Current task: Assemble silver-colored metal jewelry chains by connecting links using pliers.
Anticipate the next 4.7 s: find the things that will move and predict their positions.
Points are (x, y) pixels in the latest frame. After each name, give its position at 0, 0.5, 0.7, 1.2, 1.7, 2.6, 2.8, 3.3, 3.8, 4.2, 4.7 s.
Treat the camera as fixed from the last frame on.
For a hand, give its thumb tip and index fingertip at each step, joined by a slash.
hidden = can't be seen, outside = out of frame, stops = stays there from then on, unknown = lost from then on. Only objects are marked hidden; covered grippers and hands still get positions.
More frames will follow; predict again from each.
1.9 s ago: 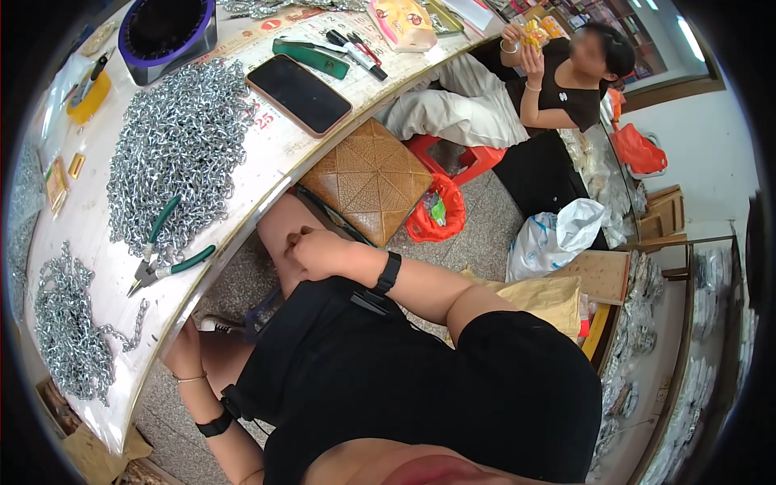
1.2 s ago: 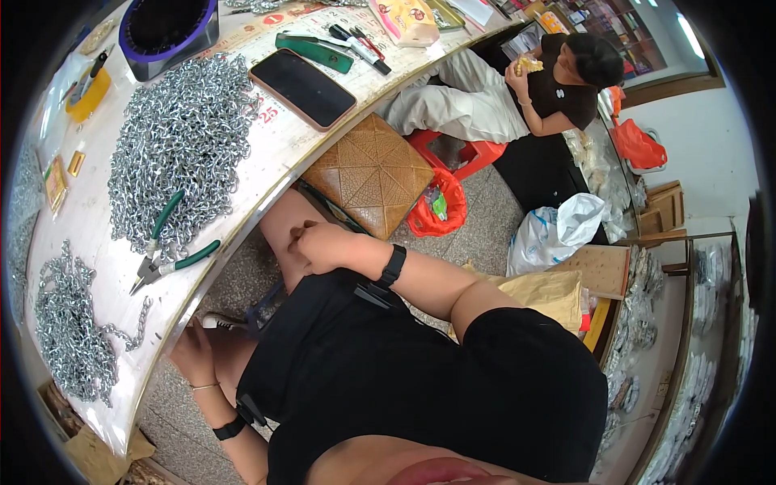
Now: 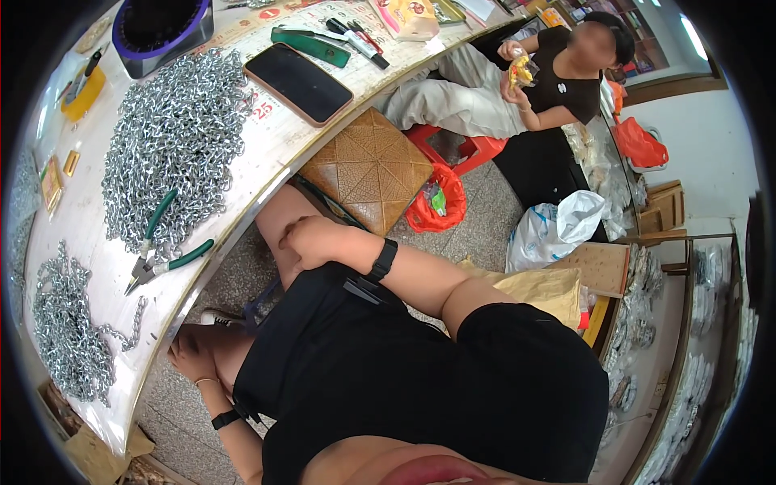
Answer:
green-handled pliers: (150, 261) (150, 261) (150, 261) (150, 261) (149, 271) (148, 263) (150, 273) (146, 272) (138, 300) (137, 300) (143, 292)
long silver chain: (72, 330) (72, 330) (72, 330) (72, 330) (72, 330) (68, 327) (69, 326) (67, 323) (53, 330) stops
left hand: (195, 341)/(182, 331) (195, 336)/(186, 330) (201, 329)/(193, 323) (177, 374)/(171, 365) (144, 307)/(133, 299) (143, 296)/(138, 291) (143, 300)/(136, 295) (130, 312)/(126, 307) (106, 343)/(92, 336) (106, 345)/(88, 336) (106, 342)/(92, 328)
right hand: (300, 270)/(284, 248) (299, 266)/(287, 248) (309, 262)/(289, 243) (190, 238)/(174, 220) (166, 256)/(144, 228) (164, 255)/(161, 228) (161, 262)/(159, 237) (156, 277)/(158, 251) (158, 319)/(153, 269) (168, 319)/(147, 268) (175, 312)/(151, 266)

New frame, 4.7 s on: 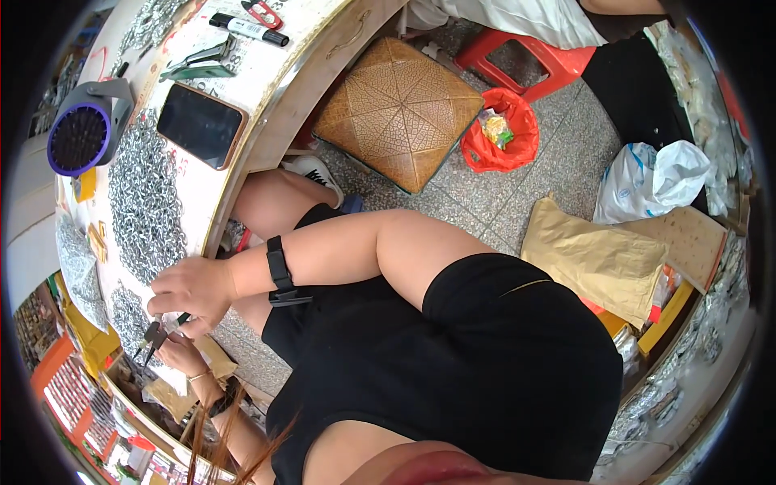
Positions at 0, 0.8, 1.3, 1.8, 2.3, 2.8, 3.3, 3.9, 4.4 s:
green-handled pliers: (160, 331) (165, 316) (175, 294) (188, 293) (190, 302) (157, 320) (124, 295) (145, 343) (150, 337)
long silver chain: (131, 323) (139, 322) (143, 326) (144, 325) (143, 329) (137, 343) (130, 348) (130, 356) (130, 347)
left hand: (168, 329)/(157, 323) (163, 321)/(153, 317) (173, 316)/(164, 311) (182, 314)/(177, 308) (183, 317)/(181, 313) (172, 318)/(164, 317) (156, 320)/(160, 316) (151, 342)/(150, 332) (167, 337)/(158, 325)
right hand: (187, 329)/(161, 312) (191, 317)/(163, 305) (193, 303)/(168, 284) (201, 300)/(179, 281) (203, 307)/(180, 296) (169, 329)/(165, 306) (146, 317)/(145, 302) (167, 345)/(134, 331) (170, 341)/(139, 324)

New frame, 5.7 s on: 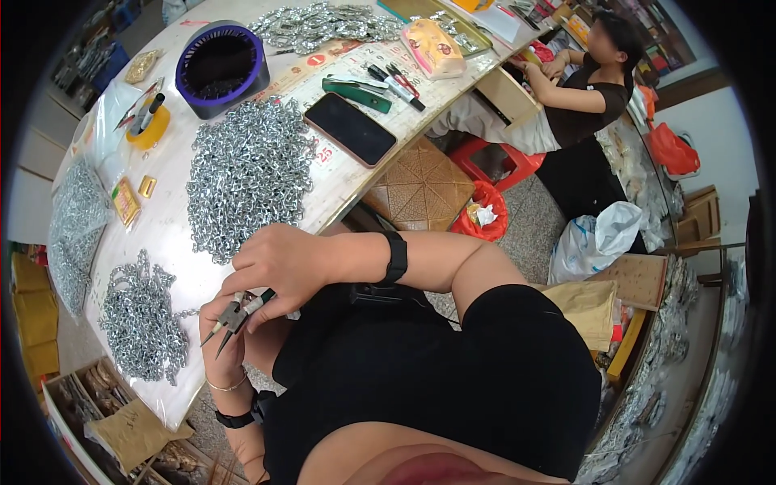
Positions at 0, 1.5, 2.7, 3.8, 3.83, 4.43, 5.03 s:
green-handled pliers: (238, 314) (265, 283) (294, 218) (292, 243) (293, 242) (291, 251) (289, 254)
long silver chain: (143, 320) (134, 323) (141, 341) (145, 336) stops
left hand: (240, 312)/(245, 303) (245, 316)/(249, 311) (229, 332)/(224, 325) (234, 339)/(226, 332) stops
right hand: (256, 328)/(234, 294) (278, 301)/(258, 266) (293, 247)/(303, 247) (291, 260)/(303, 250) (292, 259)/(303, 250) (297, 263)/(289, 247) (295, 264)/(288, 250)

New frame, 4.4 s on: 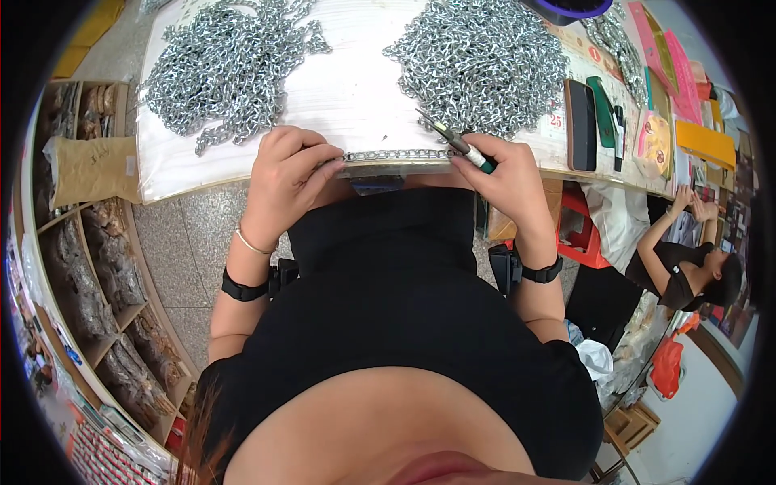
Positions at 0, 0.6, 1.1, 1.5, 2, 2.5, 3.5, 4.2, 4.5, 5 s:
green-handled pliers: (463, 147) (457, 146) (517, 139) (561, 173) (406, 199) (386, 183) (404, 179) (550, 62) (425, 116) (433, 135)
long silver chain: (223, 72) (224, 73) (226, 67) (227, 65) (225, 66) (236, 60) (227, 66) (222, 68) stops
short silver chain piece: (396, 154) (395, 155) (399, 155) (400, 151) (401, 153) (405, 146) (393, 138) (471, 56) hidden hidden
left hand: (335, 164)/(334, 154) (332, 164)/(331, 155) (332, 166)/(332, 155) (332, 160)/(332, 152) (337, 156)/(333, 150) (352, 136)/(354, 128) (347, 134)/(343, 129) (381, 156)/(379, 164) (384, 139)/(382, 143) (383, 151)/(387, 133)
right hand: (459, 160)/(463, 142) (456, 159)/(458, 142) (489, 162)/(484, 149) (540, 201)/(518, 177) (408, 228)/(390, 209) (388, 208)/(363, 188) (399, 202)/(383, 189) (493, 64)/(505, 51) (414, 143)/(413, 131) (393, 156)/(392, 105)

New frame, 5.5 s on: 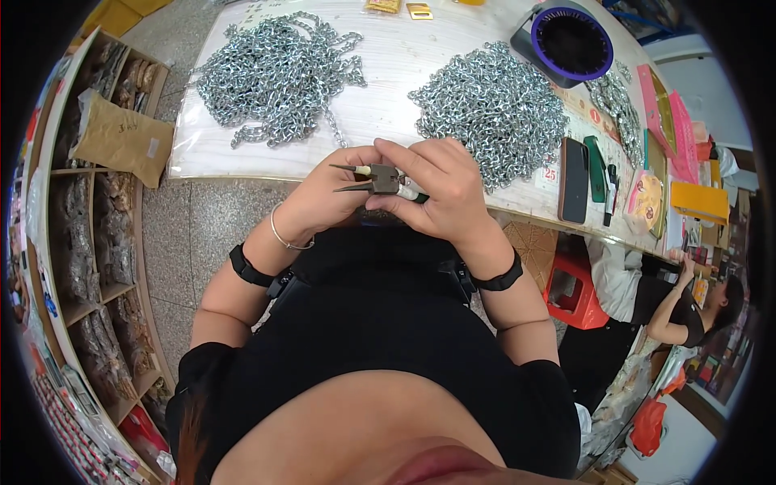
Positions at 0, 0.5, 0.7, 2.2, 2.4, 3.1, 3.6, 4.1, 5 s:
green-handled pliers: (388, 181) (425, 158) (482, 152) (492, 195) (466, 188) (458, 188) (460, 193) (458, 186) (381, 202)
short silver chain piece: hidden hidden (408, 160) (427, 193) (412, 189) (405, 189) (403, 185) (401, 186) (402, 172)
left hand: (384, 186)/(403, 168) (393, 175)/(404, 164) (387, 165)/(395, 148) (383, 187)/(384, 179) (365, 183)/(367, 174) (356, 182)/(355, 176) (354, 178)/(353, 173) (352, 178)/(350, 172) (357, 159)/(359, 154)
right hand: (373, 206)/(380, 148) (401, 177)/(412, 159) (435, 171)/(445, 164) (472, 197)/(474, 190) (461, 195)/(465, 185) (457, 195)/(464, 184) (455, 200)/(461, 184) (453, 199)/(459, 185) (374, 216)/(358, 216)

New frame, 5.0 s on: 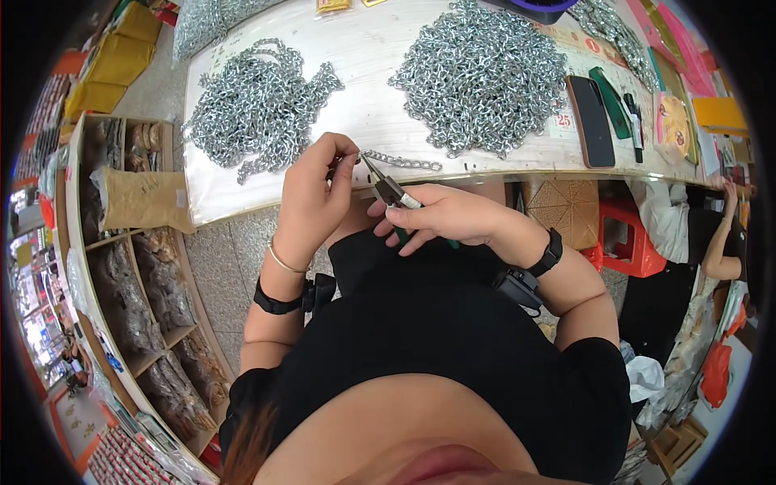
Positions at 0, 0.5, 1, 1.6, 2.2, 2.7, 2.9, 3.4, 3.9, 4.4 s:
green-handled pliers: (393, 196) (396, 193) (401, 198) (470, 123) (451, 140) (403, 192) (408, 194) (472, 158) (520, 134) (484, 162)
long silver chain: (255, 109) (256, 105) (253, 106) (247, 111) (247, 115) (242, 119) (245, 116) (245, 117) (250, 116) (254, 115)
short silver chain piece: (403, 161) (404, 160) (395, 161) (419, 133) hidden hidden hidden hidden hidden hidden
left hand: (353, 162)/(354, 156) (353, 158)/(353, 154) (347, 151)/(351, 151) (402, 185)/(393, 200) (400, 178)/(398, 178) (396, 195)/(410, 184) (395, 201)/(413, 187) (399, 198)/(406, 193) (393, 207)/(393, 199) (356, 181)/(355, 174)
right hand: (387, 213)/(376, 216) (387, 207)/(383, 223) (394, 214)/(388, 216) (445, 117)/(447, 103) (412, 171)/(412, 167) (391, 216)/(380, 147) (396, 225)/(386, 161) (431, 191)/(437, 173) (472, 162)/(476, 162) (470, 167)/(481, 166)

